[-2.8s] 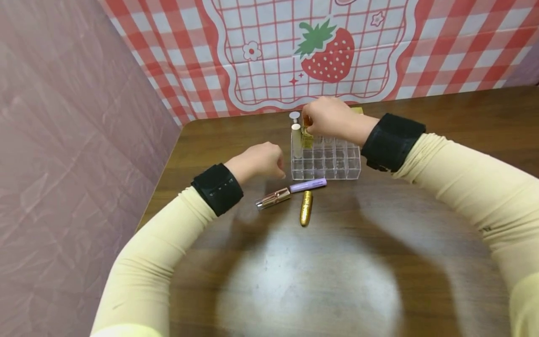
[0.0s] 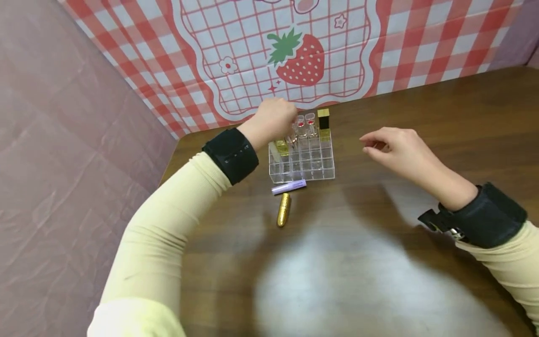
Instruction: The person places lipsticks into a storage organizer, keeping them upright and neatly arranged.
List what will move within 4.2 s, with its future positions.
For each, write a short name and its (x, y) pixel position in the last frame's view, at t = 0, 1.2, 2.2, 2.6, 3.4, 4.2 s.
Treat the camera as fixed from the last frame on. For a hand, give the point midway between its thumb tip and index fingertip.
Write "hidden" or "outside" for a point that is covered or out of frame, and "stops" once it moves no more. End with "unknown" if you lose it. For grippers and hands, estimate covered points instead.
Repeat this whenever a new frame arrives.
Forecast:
slim purple lipstick: (289, 187) (289, 187) (291, 184) (282, 182) (294, 135) (304, 146)
left hand: (292, 130) (301, 128) (275, 188) (269, 182) (290, 129) (308, 127)
right hand: (367, 146) (400, 164) (371, 154) stops

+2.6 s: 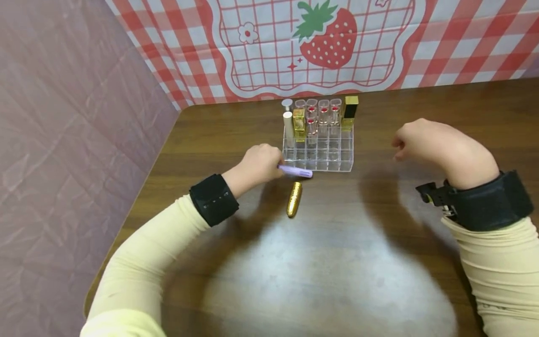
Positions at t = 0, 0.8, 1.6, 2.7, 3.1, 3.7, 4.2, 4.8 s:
slim purple lipstick: (296, 171) (319, 123) (325, 136) (324, 130) stops
gold bullet-shaped lipstick: (294, 199) (294, 199) (294, 199) (294, 199) (288, 198) (302, 176) (325, 168) (305, 193)
left hand: (283, 170) (318, 115) (334, 115) (266, 177) (262, 182) (290, 190) (314, 176) (322, 144)
right hand: (398, 154) (401, 153) (401, 154) (306, 181) (304, 186) (323, 170) (351, 164) (381, 154)

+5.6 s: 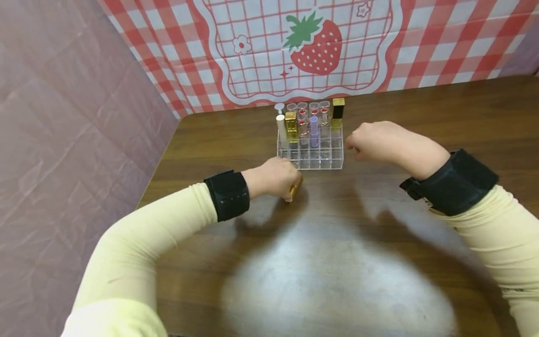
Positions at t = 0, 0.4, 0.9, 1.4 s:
gold bullet-shaped lipstick: (293, 188) (289, 185) (300, 160) (327, 118)
left hand: (294, 194) (287, 190) (294, 154) (328, 111)

